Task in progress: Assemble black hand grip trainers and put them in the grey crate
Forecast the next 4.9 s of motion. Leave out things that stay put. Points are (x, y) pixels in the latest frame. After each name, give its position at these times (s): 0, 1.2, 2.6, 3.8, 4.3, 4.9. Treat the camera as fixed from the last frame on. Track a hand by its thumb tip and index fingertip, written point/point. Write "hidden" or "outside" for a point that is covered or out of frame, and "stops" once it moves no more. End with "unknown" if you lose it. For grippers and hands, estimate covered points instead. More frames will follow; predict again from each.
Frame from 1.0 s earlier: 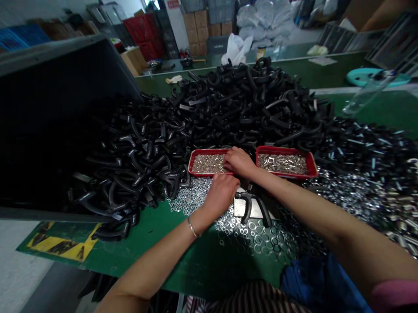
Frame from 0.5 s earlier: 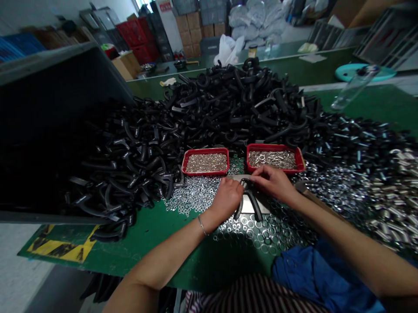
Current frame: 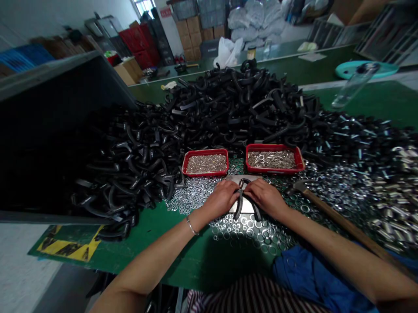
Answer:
black hand grip trainer: (246, 197) (245, 198) (247, 196) (249, 194) (234, 199) (156, 237)
wooden-handled hammer: (333, 214) (344, 212) (295, 217) (278, 189) (292, 198) (347, 204)
left hand: (239, 191)/(239, 188) (203, 163)/(203, 166) (242, 177)/(242, 180) (244, 197)/(243, 192) (225, 204)/(223, 201) (196, 227)/(202, 218)
right hand: (245, 192)/(247, 192) (327, 207)/(332, 208) (282, 201)/(277, 210) (265, 186)/(266, 190) (285, 198)/(286, 198) (305, 203)/(299, 191)

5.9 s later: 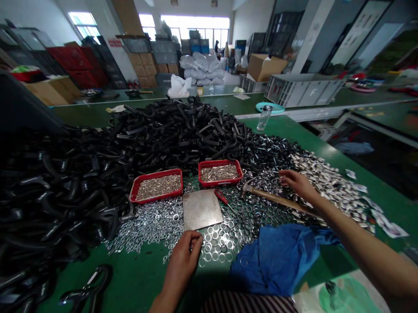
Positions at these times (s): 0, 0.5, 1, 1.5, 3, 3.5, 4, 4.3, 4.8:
black grip trainer handle: hidden hidden hidden hidden hidden (201, 217) (200, 221) (193, 223) (199, 229)
small metal spring: hidden hidden (228, 191) (204, 214) (211, 198) (207, 196) (208, 201) (208, 199) (199, 211)
left hand: (201, 238)/(201, 238) (213, 250)/(213, 252) (211, 217)/(208, 215) (205, 213)/(204, 213) unknown
right hand: (286, 178)/(279, 173) (282, 175)/(280, 174) (229, 192)/(228, 189) (206, 210)/(208, 208) (209, 201)/(208, 197) (209, 198)/(208, 194) (205, 202)/(206, 198) (206, 202)/(207, 198) (198, 213)/(200, 213)

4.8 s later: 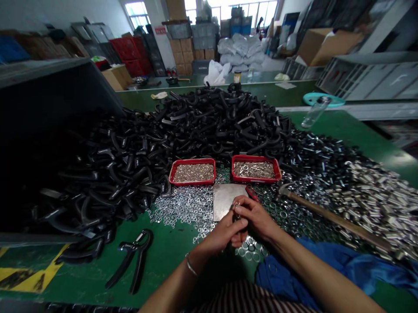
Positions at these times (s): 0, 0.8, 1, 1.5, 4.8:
black grip trainer handle: (233, 224) (222, 205) (227, 201) (231, 207) (223, 209)
small metal spring: (235, 207) (219, 191) (225, 189) (226, 194) hidden
left hand: (246, 219)/(246, 216) (227, 191)/(232, 194) (231, 191)/(234, 192) (231, 194)/(232, 196) unknown
right hand: (235, 209)/(236, 209) (264, 197)/(266, 199) (249, 196)/(253, 196) (237, 200)/(236, 203) (236, 207)/(240, 217)

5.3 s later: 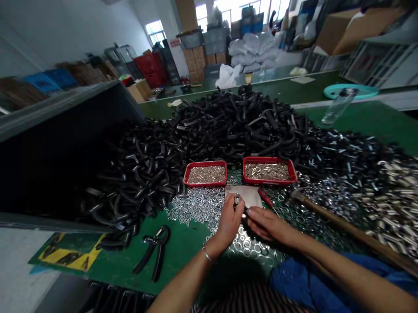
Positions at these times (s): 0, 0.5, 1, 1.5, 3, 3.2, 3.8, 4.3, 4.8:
wooden-handled hammer: (334, 219) (334, 219) (333, 221) (331, 217) (283, 206) (285, 205) (282, 202) stops
black grip trainer handle: (240, 211) (242, 215) (233, 206) (233, 206) (237, 202) (237, 202) (259, 210) (256, 225) (252, 243)
small metal spring: (236, 200) (241, 203) (245, 200) (249, 198) (250, 199) (245, 198) (264, 199) (258, 210) hidden
left hand: (242, 200)/(243, 202) (246, 205)/(247, 209) (257, 182)/(257, 181) (258, 168)/(258, 171) (247, 213)/(238, 185) (247, 209)/(234, 187) (242, 192)/(235, 173) (226, 140)/(225, 140) (224, 156)/(225, 148)
right hand: (249, 212)/(251, 224) (250, 215)/(247, 228) (304, 214)/(300, 219) (324, 214)/(319, 208) (268, 199)/(270, 205) (270, 198)/(268, 189) (264, 203)/(259, 198) (260, 209)/(253, 211) (262, 217)/(254, 230)

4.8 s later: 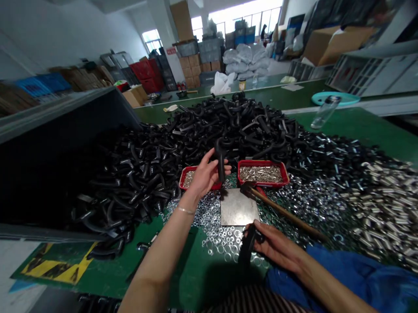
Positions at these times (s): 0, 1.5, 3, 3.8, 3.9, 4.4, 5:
wooden-handled hammer: (276, 208) (276, 208) (276, 208) (276, 208) (276, 208) (276, 208) (268, 199)
black grip trainer handle: (247, 246) (249, 247) (234, 218) (234, 218) (234, 218) (232, 222) (235, 224)
black hooked grip trainer handle: (221, 160) (243, 225) (232, 201) (232, 201) (232, 201) (234, 205) (238, 203)
small metal spring: hidden (253, 217) (243, 203) (243, 203) (243, 203) (243, 205) (242, 207)
left hand: (218, 160)/(219, 152) (257, 235)/(242, 219) (249, 172)/(250, 173) (231, 188)/(232, 186) (228, 196)/(229, 194) (232, 202)/(231, 204) (237, 207)/(234, 207)
right hand: (255, 219)/(248, 232) (246, 221)/(246, 228) (264, 169)/(263, 166) (250, 194)/(248, 196) (249, 194)/(247, 196) (243, 197)/(240, 199) (258, 196)/(260, 195)

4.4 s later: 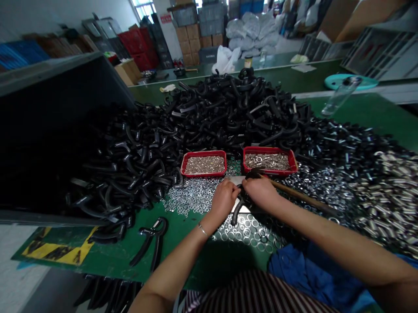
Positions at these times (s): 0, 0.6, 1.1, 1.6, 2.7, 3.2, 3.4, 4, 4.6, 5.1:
wooden-handled hammer: (287, 190) (283, 187) (295, 195) (296, 206) (348, 207) (326, 201) stops
red-handled screwdriver: (278, 181) (278, 181) (278, 181) (278, 181) (278, 181) (270, 169) (251, 166) (234, 175) (264, 175) hidden
black grip trainer handle: (238, 210) (241, 212) (241, 212) (242, 212) (235, 209) (235, 202) (235, 203) (234, 201) (235, 207) (235, 206)
black hooked grip trainer handle: (239, 193) (243, 191) (244, 189) (246, 191) (249, 202) stops
small metal spring: (249, 193) (249, 196) (249, 195) hidden (238, 188) (238, 187) (238, 187) hidden hidden hidden
left hand: (238, 190)/(237, 192) (243, 195)/(240, 196) (247, 197)/(243, 196) (249, 200)/(245, 197) (239, 195)/(237, 187) (242, 200)/(239, 188) (240, 202)/(237, 190) (241, 203)/(237, 190) (237, 195)/(236, 184) (196, 162)/(199, 163)
right hand: (249, 185)/(246, 187) (266, 185)/(267, 183) (280, 194)/(279, 195) (282, 205)/(277, 203) (303, 188)/(304, 189) (265, 179)/(269, 178) (255, 176)/(257, 178) (240, 185)/(243, 182) (272, 180)/(276, 178) (213, 165)/(215, 167)

